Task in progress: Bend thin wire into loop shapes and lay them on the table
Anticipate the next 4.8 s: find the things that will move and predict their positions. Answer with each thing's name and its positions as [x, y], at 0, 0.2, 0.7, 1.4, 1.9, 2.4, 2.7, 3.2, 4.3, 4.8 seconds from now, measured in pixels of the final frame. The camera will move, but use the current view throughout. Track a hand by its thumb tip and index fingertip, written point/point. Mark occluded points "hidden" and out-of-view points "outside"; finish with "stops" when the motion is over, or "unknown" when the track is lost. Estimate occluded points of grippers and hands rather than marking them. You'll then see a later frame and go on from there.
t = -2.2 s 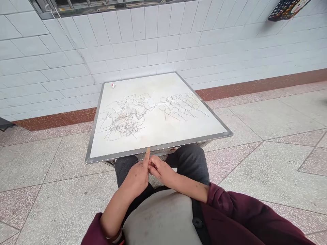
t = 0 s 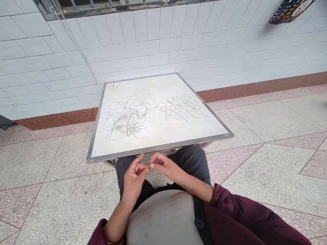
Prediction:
thin wire piece: [148, 161] [148, 164] [149, 165] [148, 171] [148, 173] [149, 169] [149, 167] [148, 167] [132, 158] [137, 152]
left hand: [149, 168]/[143, 155] [148, 171]/[142, 154] [147, 168]/[140, 154] [151, 175]/[150, 161] [152, 173]/[148, 159] [151, 171]/[148, 159] [151, 171]/[147, 158] [151, 171]/[147, 159] [134, 165]/[127, 153] [137, 157]/[127, 145]
right hand: [151, 165]/[152, 163] [153, 165]/[148, 156] [153, 164]/[150, 165] [152, 166]/[149, 168] [151, 167]/[149, 168] [154, 161]/[149, 161] [156, 160]/[150, 159] [154, 160]/[151, 159] [136, 158]/[138, 157] [140, 152]/[140, 154]

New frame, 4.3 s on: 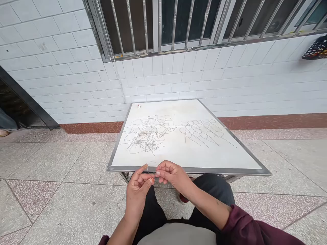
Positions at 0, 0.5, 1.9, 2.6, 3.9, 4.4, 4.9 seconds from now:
thin wire piece: [152, 171] [158, 167] [181, 179] [183, 182] [174, 169] [178, 176] [182, 164]
left hand: [153, 179]/[147, 166] [158, 171]/[149, 158] [179, 186]/[171, 167] [179, 183]/[170, 166] [171, 176]/[161, 163] [175, 177]/[167, 165] [177, 159]/[171, 152]
right hand: [156, 173]/[157, 172] [160, 167]/[160, 169] [183, 171]/[175, 168] [181, 170]/[174, 170] [179, 177]/[176, 173] [180, 175]/[177, 169] [185, 168]/[180, 165]

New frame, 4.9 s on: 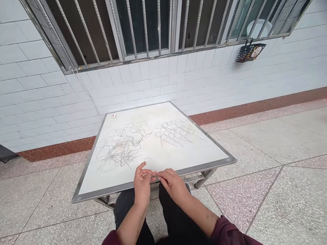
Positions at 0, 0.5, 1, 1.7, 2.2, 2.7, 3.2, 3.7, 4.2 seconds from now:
thin wire piece: [156, 175] [157, 151] [158, 145] stops
left hand: [150, 170]/[145, 163] [161, 185]/[164, 180] [148, 209]/[152, 203] [148, 210]/[152, 208] [146, 210]/[150, 208] [146, 210]/[149, 207] [145, 211]/[149, 207] [144, 210]/[149, 206] [118, 166]/[112, 162]
right hand: [161, 177]/[156, 176] [164, 155]/[162, 157] [164, 149]/[163, 150] [139, 169]/[137, 169] [131, 164]/[131, 164] [134, 165]/[132, 164] [135, 164]/[133, 165] [134, 163]/[132, 163] [132, 166]/[130, 166]

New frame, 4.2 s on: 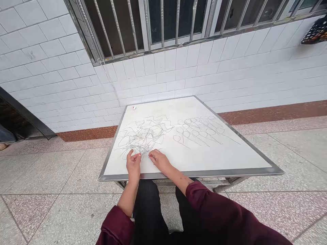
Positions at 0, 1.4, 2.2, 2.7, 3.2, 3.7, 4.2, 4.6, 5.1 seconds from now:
thin wire piece: [145, 154] [141, 158] [143, 163] [138, 161] [142, 156] [133, 154] [141, 157] [151, 170] [160, 180]
left hand: [139, 154]/[133, 150] [132, 159]/[130, 153] [129, 161]/[128, 157] [130, 156]/[131, 150] [138, 151]/[138, 147] [120, 145]/[117, 142] [128, 155]/[124, 151] [147, 170]/[145, 163] [156, 177]/[155, 165]
right hand: [151, 157]/[149, 157] [152, 157]/[145, 152] [149, 157]/[146, 152] [145, 163]/[141, 157] [145, 161]/[142, 153] [145, 161]/[142, 154] [150, 160]/[145, 157] [157, 177]/[151, 173] [166, 178]/[164, 178]

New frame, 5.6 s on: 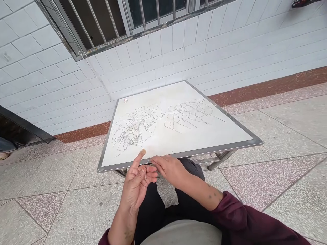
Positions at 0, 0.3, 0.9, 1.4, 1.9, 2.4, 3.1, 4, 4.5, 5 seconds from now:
thin wire piece: [147, 169] [150, 170] [148, 163] [145, 170] [147, 170] [148, 169] hidden [154, 166] stops
left hand: [147, 168]/[144, 152] [149, 169]/[143, 152] [145, 167]/[131, 151] [141, 168]/[126, 156] [146, 172]/[140, 161] [146, 169]/[145, 155] [151, 168]/[158, 152] [152, 167]/[159, 150] [149, 165]/[158, 154] [147, 167]/[158, 157]
right hand: [154, 162]/[153, 163] [156, 162]/[152, 160] [155, 163]/[151, 162] [149, 175]/[146, 175] [150, 173]/[148, 175] [150, 173]/[151, 174] [154, 168]/[155, 168] [158, 168]/[158, 166] [158, 167]/[157, 169] [161, 168]/[158, 172]

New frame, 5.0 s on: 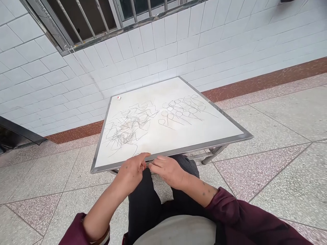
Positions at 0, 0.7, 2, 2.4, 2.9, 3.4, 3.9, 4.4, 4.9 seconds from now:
thin wire piece: [147, 164] [148, 164] [152, 169] [149, 169] [152, 150] [152, 154] [154, 160] stops
left hand: [140, 166]/[152, 156] [139, 164]/[145, 147] [129, 168]/[139, 148] [141, 168]/[152, 150] [145, 165]/[144, 151] [151, 164]/[140, 151] [156, 170]/[147, 154] [153, 169]/[147, 155] [151, 167]/[146, 155]
right hand: [155, 167]/[153, 171] [157, 163]/[156, 162] [168, 159]/[165, 159] [154, 171]/[151, 172] [161, 163]/[159, 165] [155, 171]/[154, 173] [159, 160]/[160, 163] [158, 162]/[160, 162] [157, 162]/[159, 163]

